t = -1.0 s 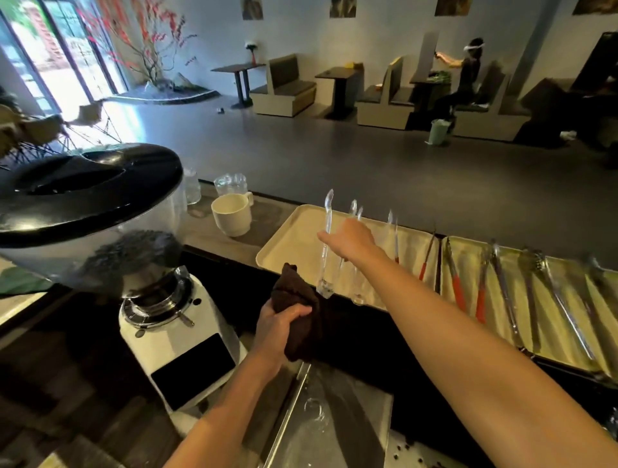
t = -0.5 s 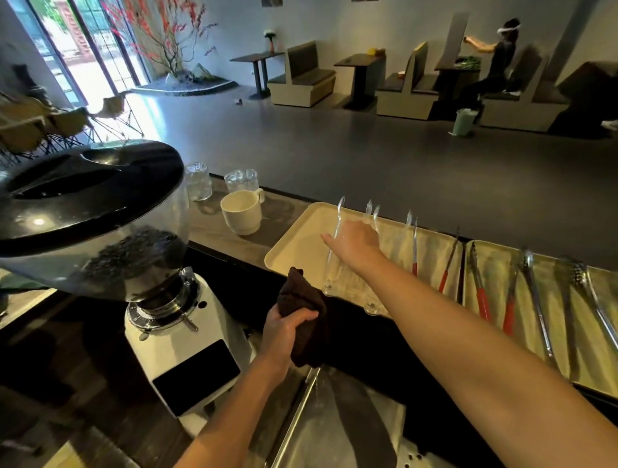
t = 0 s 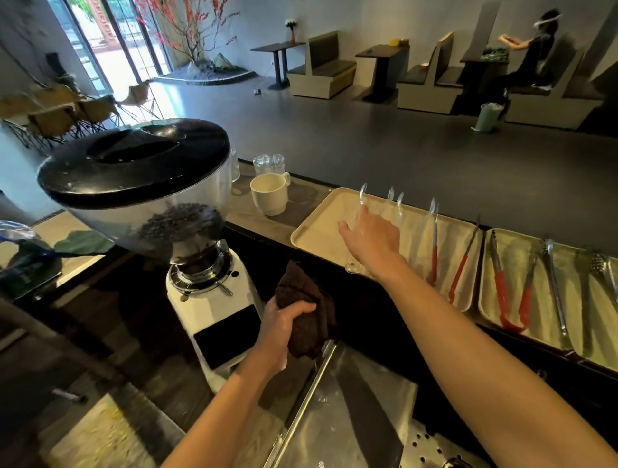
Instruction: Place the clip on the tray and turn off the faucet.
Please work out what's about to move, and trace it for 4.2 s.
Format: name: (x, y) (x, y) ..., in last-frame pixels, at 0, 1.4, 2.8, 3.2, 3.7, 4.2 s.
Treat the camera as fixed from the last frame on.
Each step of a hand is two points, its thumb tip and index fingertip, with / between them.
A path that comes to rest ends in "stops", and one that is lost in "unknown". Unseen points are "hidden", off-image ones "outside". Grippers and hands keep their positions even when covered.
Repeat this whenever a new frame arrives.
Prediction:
dark brown cloth: (305, 309) outside outside outside outside outside
left hand: (315, 305)/(312, 294) outside outside outside outside outside
right hand: (343, 216)/(361, 207) outside outside outside outside outside

